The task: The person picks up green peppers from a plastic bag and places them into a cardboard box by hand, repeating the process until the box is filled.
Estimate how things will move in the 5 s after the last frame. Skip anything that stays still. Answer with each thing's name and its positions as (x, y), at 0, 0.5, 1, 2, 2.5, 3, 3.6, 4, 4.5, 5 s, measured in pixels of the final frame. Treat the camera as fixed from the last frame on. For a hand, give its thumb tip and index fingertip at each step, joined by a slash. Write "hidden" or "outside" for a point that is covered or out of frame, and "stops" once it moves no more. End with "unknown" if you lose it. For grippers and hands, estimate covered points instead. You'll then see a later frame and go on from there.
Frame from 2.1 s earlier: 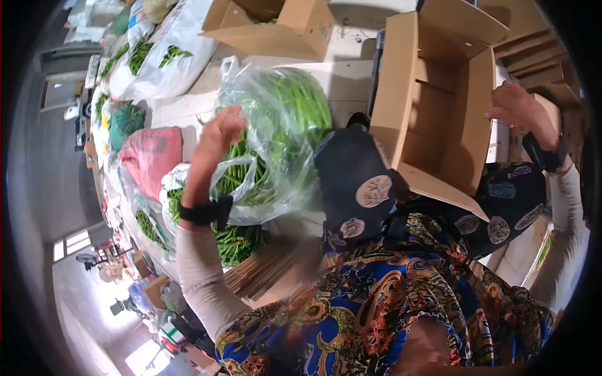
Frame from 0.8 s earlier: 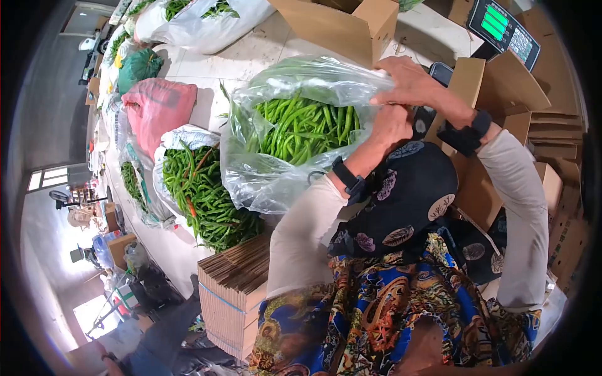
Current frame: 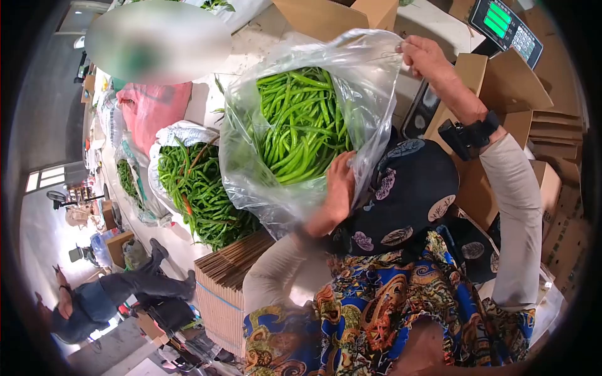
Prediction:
clear plastic bag of green peppers: (303, 130) (296, 132) (298, 131) (297, 131) (295, 131) (298, 129) (334, 82) stops
bunch of long green peppers: hidden hidden hidden (245, 123) (279, 127) (258, 95) outside (555, 105) (550, 152) (542, 149)
single long green pepper: hidden hidden hidden hidden hidden hidden outside (559, 130) (550, 174) (542, 177)
left hand: (358, 176)/(360, 157) (305, 175)/(288, 148) (313, 174)/(301, 160) (235, 149)/(230, 126) (281, 150)/(266, 123) (268, 115)/(252, 103) outside (566, 126)/(564, 99) (555, 156)/(551, 147) (548, 166)/(543, 147)
right hand: (402, 45)/(398, 52) (403, 79)/(404, 85) (406, 84)/(408, 89) (425, 95)/(426, 96) (397, 112)/(397, 110) (393, 119)/(388, 115) (450, 101)/(441, 30) (535, 152)/(522, 134) (537, 190)/(525, 170) (527, 191)/(524, 157)

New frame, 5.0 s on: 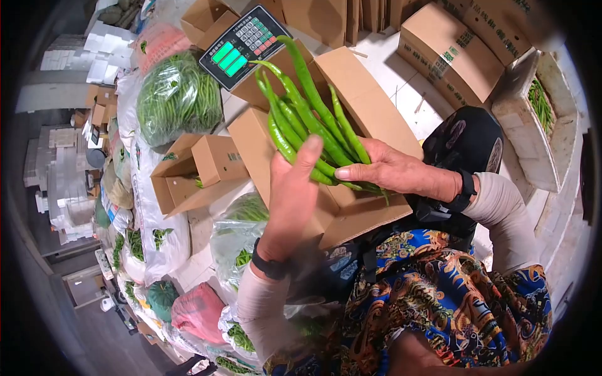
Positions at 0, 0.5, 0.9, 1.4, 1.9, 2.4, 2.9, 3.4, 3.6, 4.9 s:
bunch of long green peppers: (306, 127) (279, 143) (282, 144) (279, 145) (259, 151) (254, 151) (310, 138) (314, 138) (314, 139) (312, 151)
single long green pepper: (347, 127) (362, 106) (346, 163) (346, 168) (326, 157) (338, 121) (319, 112) (329, 110) (328, 111) (322, 125)
left hand: (315, 138)/(312, 114) (289, 140)/(279, 124) (304, 153)/(289, 124) (310, 156)/(294, 125) (278, 149)/(265, 125) (267, 147)/(261, 121) (311, 144)/(319, 124) (301, 142)/(304, 118) (305, 140)/(309, 119) (317, 136)/(314, 123)
right hand: (341, 176)/(319, 146) (351, 140)/(345, 137) (358, 210)/(352, 215) (346, 207)/(350, 211) (346, 163)/(337, 165) (351, 140)/(339, 153) (320, 165)/(312, 133) (329, 143)/(312, 116) (328, 146)/(310, 119) (325, 142)/(311, 138)

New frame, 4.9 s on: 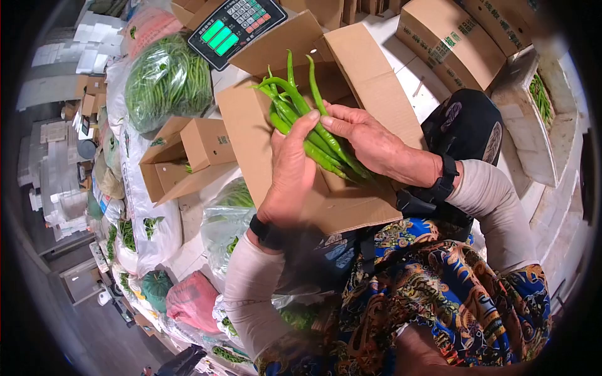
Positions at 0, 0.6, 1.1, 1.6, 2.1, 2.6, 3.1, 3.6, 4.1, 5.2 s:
bunch of long green peppers: (309, 130) (332, 127) (351, 127) stops
single long green pepper: (319, 102) (370, 76) (357, 77) (316, 107) (329, 110) hidden hidden hidden hidden hidden
left hand: (314, 113)/(310, 100) (338, 109)/(335, 105) (336, 96)/(340, 99) (336, 129)/(337, 130) (338, 120)/(336, 121) (331, 113)/(326, 115) (302, 111)/(305, 114) (323, 118)/(322, 121) (320, 107)/(318, 107) (253, 92)/(262, 86)
right hand: (323, 119)/(307, 116) (354, 43)/(349, 51) (346, 71)/(356, 79) (350, 85)/(348, 81) (351, 37)/(344, 49) (342, 42)/(336, 53) (339, 58)/(335, 67) (342, 65)/(339, 73) (347, 58)/(343, 65) (347, 67)/(349, 72)

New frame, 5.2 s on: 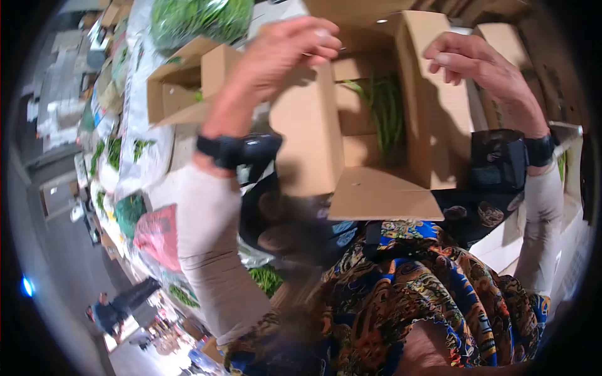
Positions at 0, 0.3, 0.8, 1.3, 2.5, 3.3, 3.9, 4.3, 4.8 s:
clear plastic bag of green peppers: (241, 149) (241, 149) (226, 225) (233, 181) stops
bunch of long green peppers: hidden hidden hidden hidden (210, 234) (163, 188) (396, 86) (414, 79) (421, 86)
left hand: (326, 33)/(333, 32) (204, 197)/(214, 193) (258, 265)/(256, 267) (241, 220)/(229, 211) (227, 242)/(220, 238) (125, 186)/(121, 159) (406, 63)/(390, 33) (388, 76)/(389, 54) (367, 72)/(365, 66)
right hand: (443, 58)/(435, 62) (419, 78)/(417, 80) (412, 84)/(413, 85) (421, 87)/(419, 85) (406, 94)/(405, 92) (374, 145)/(358, 109) (390, 159)/(376, 131) (398, 123)/(379, 66) (404, 99)/(393, 68)

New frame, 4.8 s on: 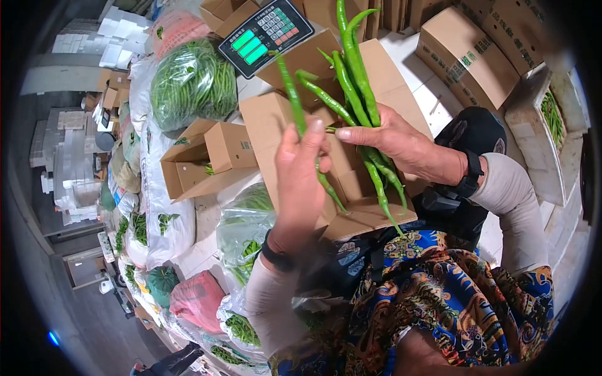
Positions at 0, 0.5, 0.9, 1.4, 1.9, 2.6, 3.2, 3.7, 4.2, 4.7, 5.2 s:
bunch of long green peppers: (359, 118) (343, 126) (341, 124) (328, 128) (329, 126) (301, 128) (318, 133) (317, 144) (337, 147) (340, 157) (340, 157)
left hand: (313, 125)/(314, 120) (332, 125)/(333, 114) (313, 127)/(321, 114) (341, 126)/(330, 113) (341, 125)/(333, 110) (295, 112)/(291, 105) (327, 123)/(320, 110) (326, 131)/(319, 122) (345, 137)/(342, 134) (343, 160)/(344, 153) (365, 299)/(369, 291)
right hand: (343, 136)/(336, 112) (338, 152)/(338, 126) (350, 130)/(339, 113) (353, 156)/(346, 115) (354, 136)/(345, 109) (345, 148)/(332, 121) (358, 99)/(345, 99) (373, 71)/(361, 75) (380, 75)/(368, 75) (374, 96)/(362, 103) (466, 252)/(460, 252)

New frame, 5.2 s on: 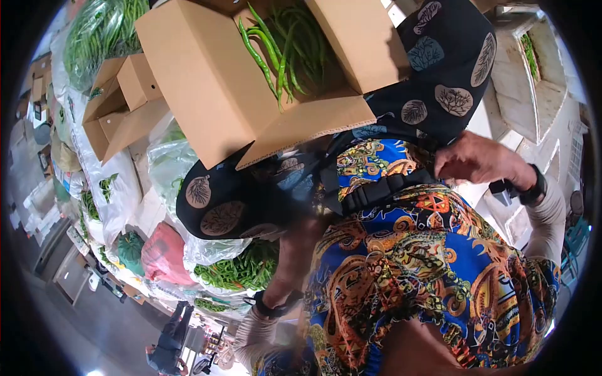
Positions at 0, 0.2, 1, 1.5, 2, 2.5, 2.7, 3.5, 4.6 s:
clear plastic bag of green peppers: (171, 179) (171, 179) (171, 179) (171, 179) (171, 179) (171, 179) (171, 179) (206, 205) (203, 198)
left hand: (324, 232)/(326, 220) (321, 234)/(325, 219) (337, 235)/(335, 220) (330, 186)/(329, 179) (332, 180)/(332, 170) (317, 224)/(312, 221) (315, 233)/(306, 221) (266, 253)/(263, 243) (151, 200)/(146, 191)
right hand: (448, 174)/(441, 173) (451, 197)/(443, 188) (438, 211)/(432, 184) (423, 164)/(423, 157) (398, 158)/(386, 145) (392, 156)/(381, 150) (399, 161)/(381, 151) (350, 202)/(330, 185) (223, 200)/(201, 184)

